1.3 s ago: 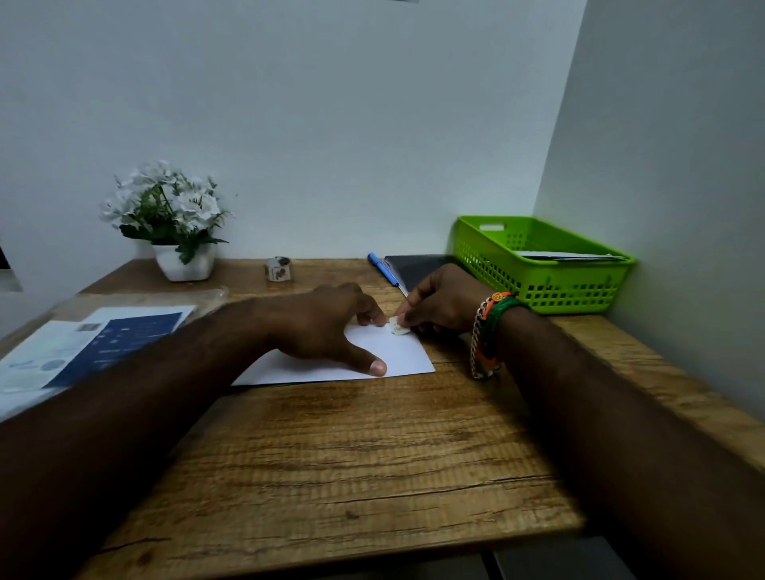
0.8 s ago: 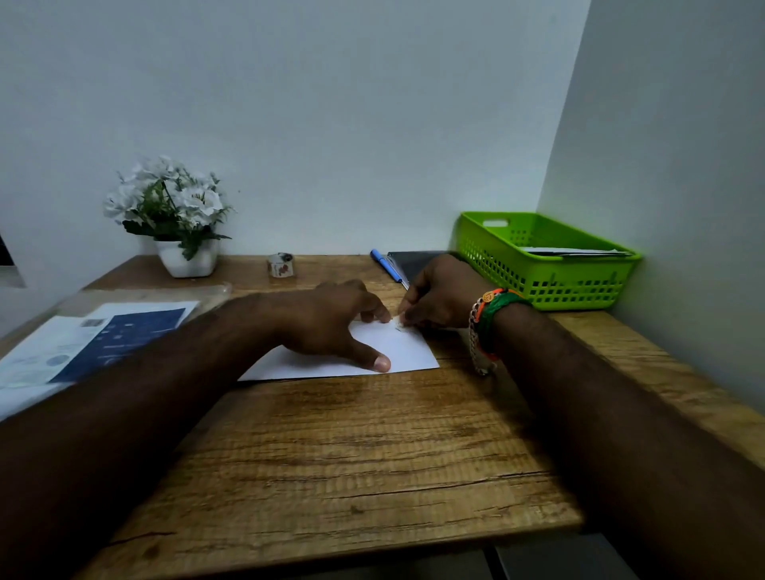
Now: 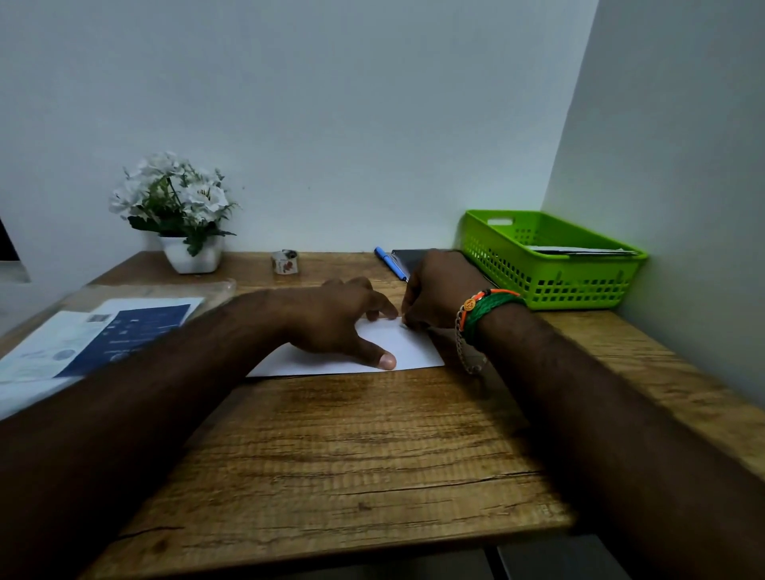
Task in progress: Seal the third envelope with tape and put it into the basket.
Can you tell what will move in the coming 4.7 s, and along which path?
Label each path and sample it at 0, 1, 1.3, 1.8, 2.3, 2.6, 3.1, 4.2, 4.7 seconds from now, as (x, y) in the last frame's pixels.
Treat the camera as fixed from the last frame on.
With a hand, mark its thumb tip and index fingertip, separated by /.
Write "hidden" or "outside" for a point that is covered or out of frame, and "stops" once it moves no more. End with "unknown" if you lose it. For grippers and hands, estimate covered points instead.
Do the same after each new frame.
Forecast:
right hand: (406, 320)/(408, 295) (419, 306)/(435, 315) (404, 316)/(428, 324) (396, 325)/(428, 331) (396, 323)/(430, 326) (398, 324)/(430, 331) (417, 337)/(436, 329) (418, 322)/(434, 318) (413, 323)/(433, 316)

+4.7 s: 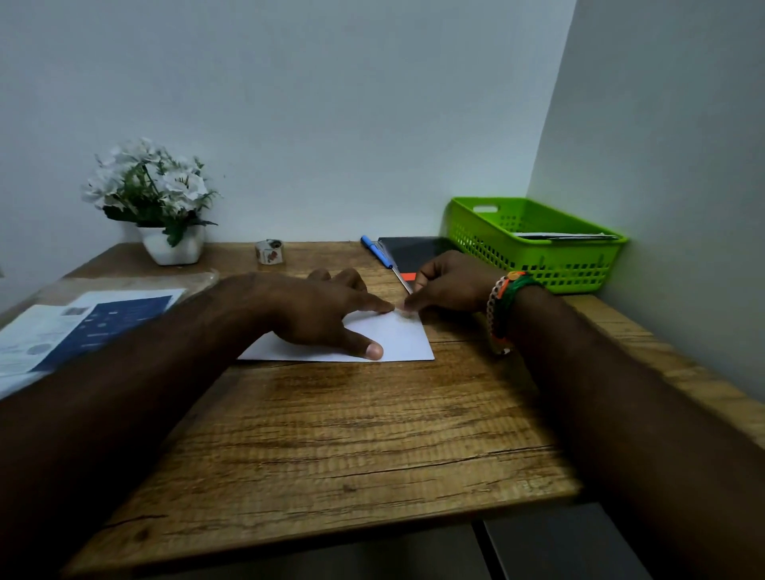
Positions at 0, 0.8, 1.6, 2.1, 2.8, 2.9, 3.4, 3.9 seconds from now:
white envelope: (331, 334) (331, 333) (314, 333) (305, 332) (324, 337) (368, 319) (622, 225) (563, 224)
small piece of tape: (406, 315) (406, 315) (406, 315) (406, 315) (454, 305) (501, 289) hidden hidden
left hand: (384, 353)/(395, 305) (382, 351)/(394, 303) (384, 347)/(388, 298) (238, 325)/(192, 278) (215, 296)/(191, 277) (246, 278)/(228, 265) (534, 250)/(515, 208) (547, 276)/(533, 231)
right hand: (398, 310)/(418, 303) (389, 313)/(420, 305) (418, 306)/(421, 303) (392, 341)/(417, 297) (449, 329)/(455, 317) (492, 309)/(499, 297) (675, 222)/(698, 220) (589, 264)/(587, 216)

